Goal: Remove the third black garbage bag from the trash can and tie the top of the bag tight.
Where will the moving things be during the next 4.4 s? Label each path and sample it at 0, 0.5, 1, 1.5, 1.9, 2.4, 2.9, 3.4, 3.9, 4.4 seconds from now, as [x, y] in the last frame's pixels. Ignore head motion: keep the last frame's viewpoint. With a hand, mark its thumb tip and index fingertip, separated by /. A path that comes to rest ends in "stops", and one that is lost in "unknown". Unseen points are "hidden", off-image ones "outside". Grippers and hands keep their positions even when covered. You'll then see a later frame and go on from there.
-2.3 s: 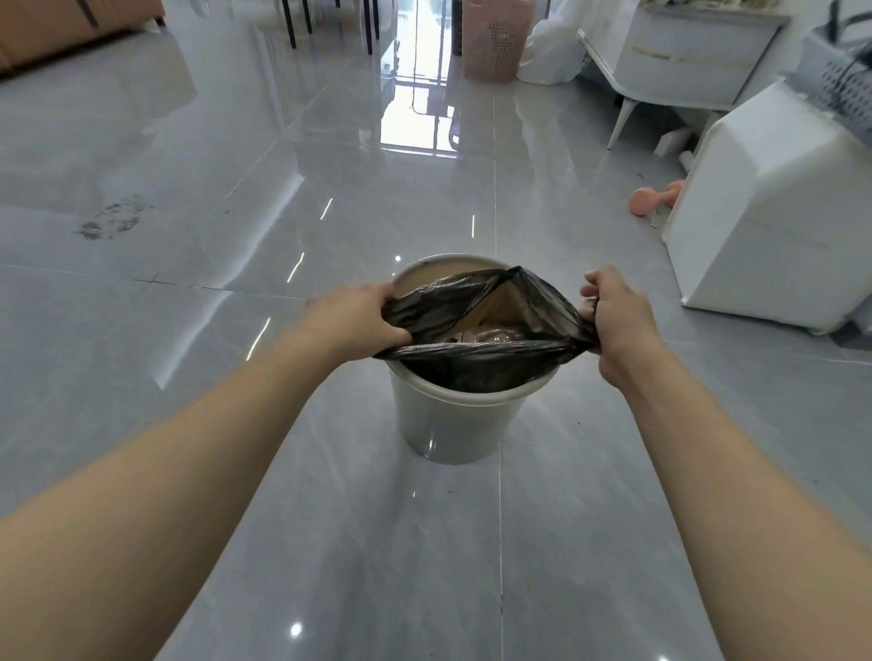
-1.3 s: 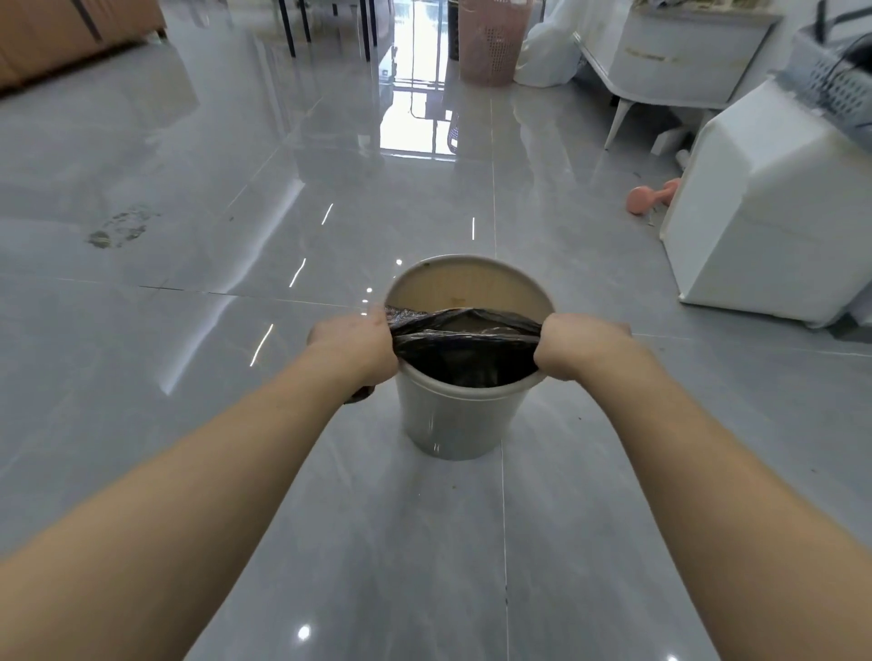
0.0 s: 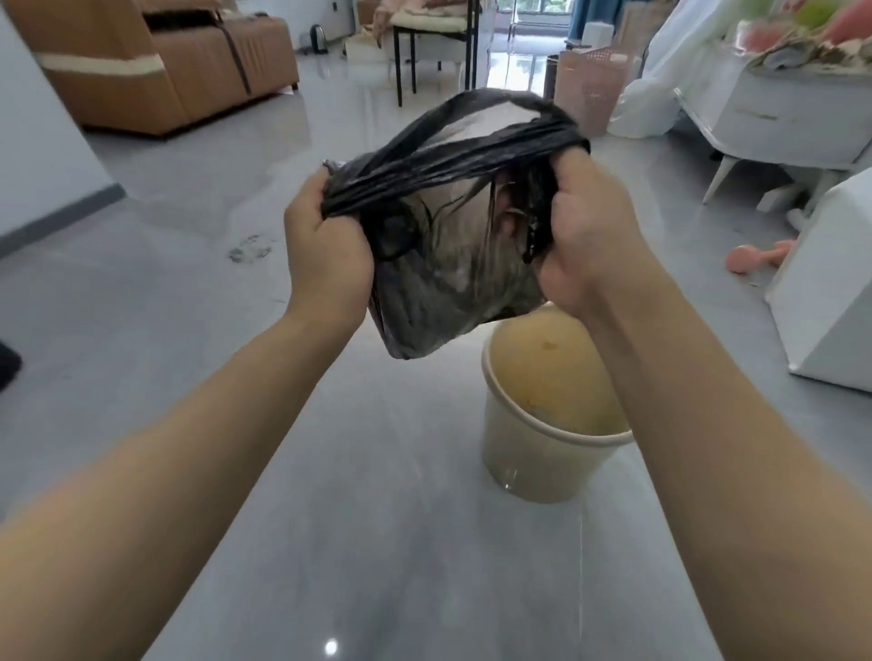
black garbage bag: [452, 225] [344, 488] [357, 533] [372, 502] [373, 532] [352, 542] [341, 596] [345, 570] [348, 585] [351, 578]
left hand: [355, 219]/[376, 199] [275, 478]/[282, 487] [310, 562]/[312, 572] [382, 586]/[352, 587] [322, 558]/[296, 573] [267, 537]/[248, 552] [263, 528]/[288, 520] [306, 502]/[319, 500] [340, 511]/[345, 517] [338, 540]/[317, 543]
right hand: [530, 136]/[500, 143] [426, 442]/[416, 453] [428, 490]/[437, 523] [423, 442]/[408, 438] [371, 484]/[357, 482] [334, 513]/[317, 504] [305, 590]/[344, 584] [349, 534]/[349, 520] [395, 560]/[374, 540] [359, 530]/[371, 539]

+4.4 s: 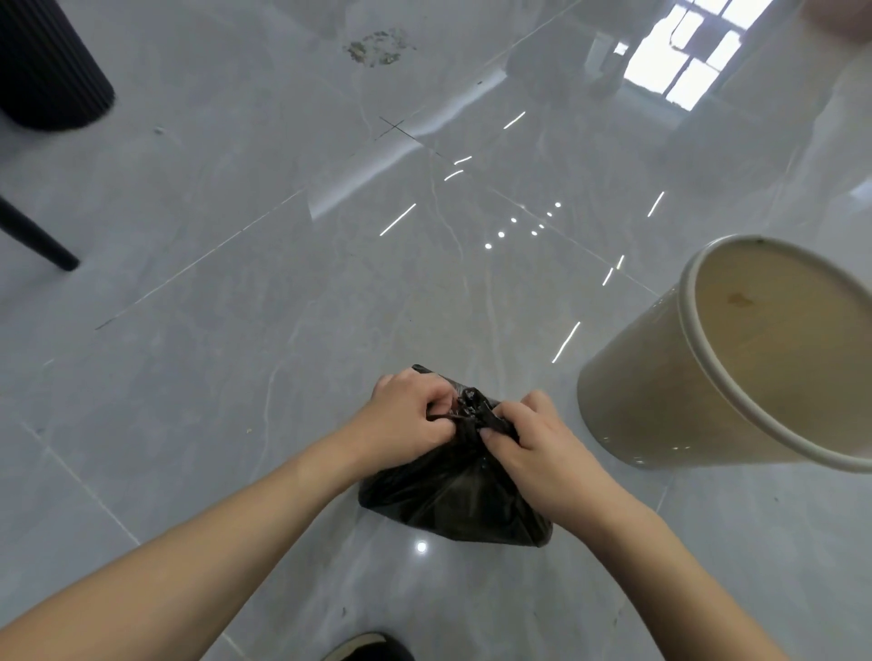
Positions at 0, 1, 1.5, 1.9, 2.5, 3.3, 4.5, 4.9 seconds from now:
black garbage bag: [456, 470] [484, 455] [484, 455] [481, 456] [478, 452] [477, 453] [464, 450] [463, 453]
left hand: [449, 423]/[427, 416] [452, 419]/[460, 384] [443, 406]/[453, 392] [481, 425]/[473, 421] [444, 424]/[464, 426] [441, 433]/[437, 421] [418, 433]/[420, 434] [409, 428]/[434, 426]
right hand: [481, 425]/[488, 439] [516, 418]/[500, 428] [514, 412]/[506, 416] [527, 408]/[529, 427] [526, 413]/[509, 409] [537, 385]/[540, 396] [510, 436]/[519, 440] [503, 425]/[514, 442]

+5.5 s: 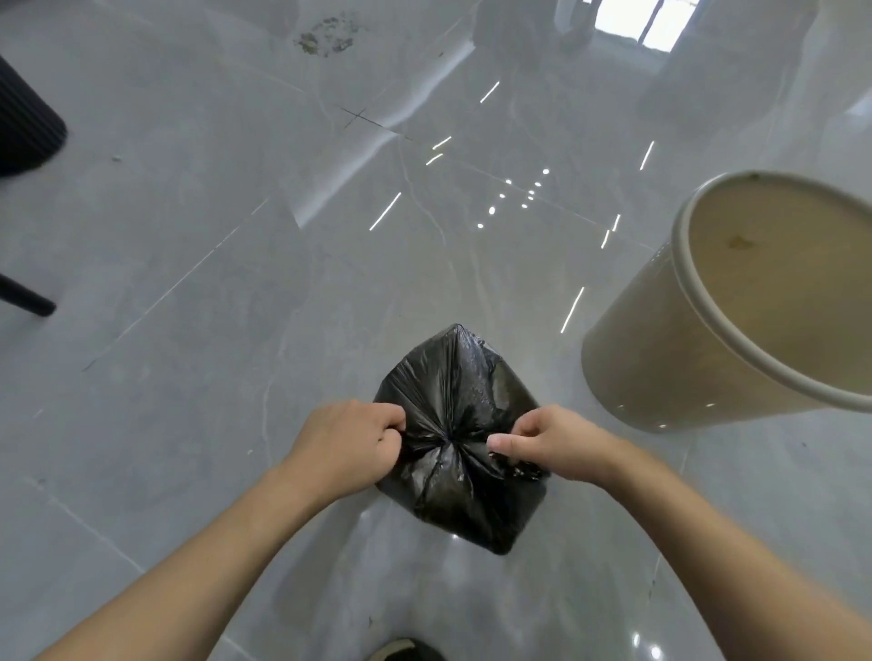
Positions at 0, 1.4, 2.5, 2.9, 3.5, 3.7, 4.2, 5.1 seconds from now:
black garbage bag: [459, 439] [502, 446] [506, 455] [507, 466] [506, 490] [509, 495] [504, 453] [513, 473]
left hand: [386, 432]/[388, 433] [456, 436]/[439, 447] [482, 393]/[493, 404] [497, 413]/[482, 427] [466, 468]/[459, 462] [467, 459]/[463, 448] [455, 437]/[456, 433] [461, 430]/[466, 427]
right hand: [488, 436]/[522, 459] [489, 450]/[507, 476] [537, 440]/[531, 449] [533, 435]/[518, 420] [519, 481]/[532, 487] [531, 484]/[566, 473] [524, 437]/[529, 448] [539, 445]/[545, 468]

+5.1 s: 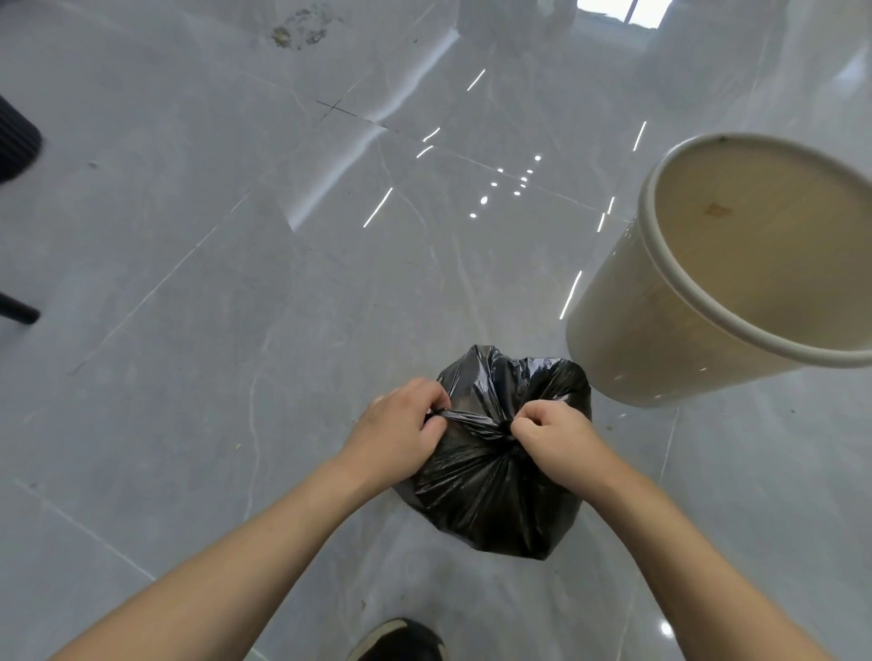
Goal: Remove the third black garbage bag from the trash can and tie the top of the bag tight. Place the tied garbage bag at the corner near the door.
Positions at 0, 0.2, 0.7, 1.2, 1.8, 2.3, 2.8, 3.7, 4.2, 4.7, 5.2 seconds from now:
black garbage bag: [495, 452] [486, 442] [488, 441] [482, 440] [475, 435] [476, 432] [463, 381] hidden hidden hidden hidden
left hand: [441, 413]/[446, 410] [438, 398]/[444, 394] [447, 445]/[443, 414] [475, 452]/[465, 452] [417, 413]/[424, 413] [444, 420]/[439, 412] [427, 327]/[437, 334] unknown
right hand: [520, 423]/[526, 445] [509, 422]/[524, 433] [532, 469]/[514, 458] [520, 435]/[533, 453] [522, 419]/[533, 436] [501, 419]/[507, 413] [490, 338]/[495, 350] unknown

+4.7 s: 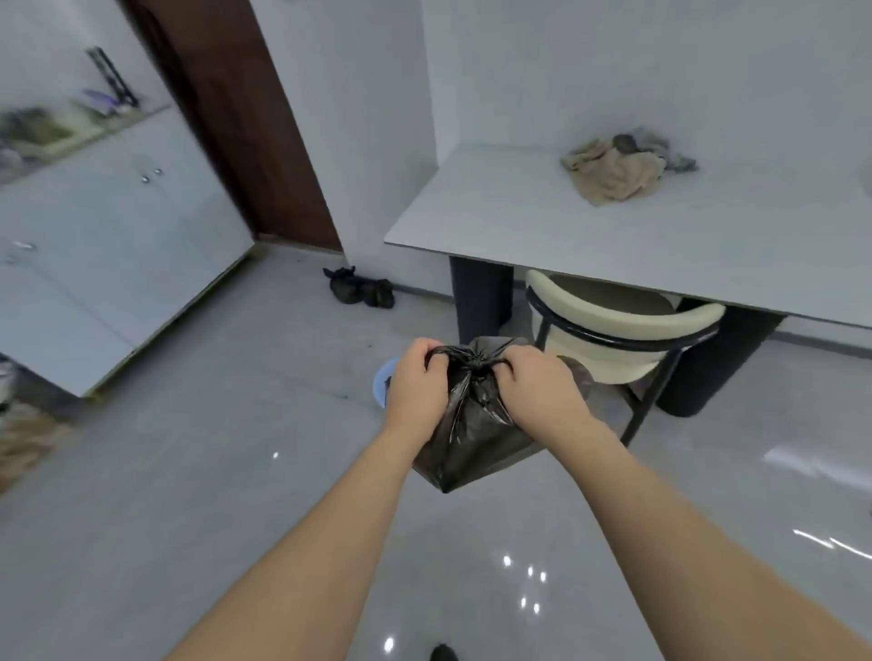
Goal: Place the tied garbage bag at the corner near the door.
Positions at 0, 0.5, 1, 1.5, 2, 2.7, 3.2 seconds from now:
black garbage bag: [480, 416] [271, 375] [198, 283] [169, 207] [240, 173] [359, 274] [393, 302]
left hand: [441, 354]/[452, 355] [224, 323]/[235, 323] [169, 235]/[178, 236] [150, 174]/[158, 176] [241, 149]/[246, 151] [363, 260]/[366, 262] [390, 291]/[393, 293]
right hand: [498, 356]/[502, 371] [278, 315]/[291, 331] [212, 238]/[229, 251] [180, 176]/[181, 183] [253, 155]/[249, 160] [370, 267]/[369, 269] [397, 298]/[400, 299]

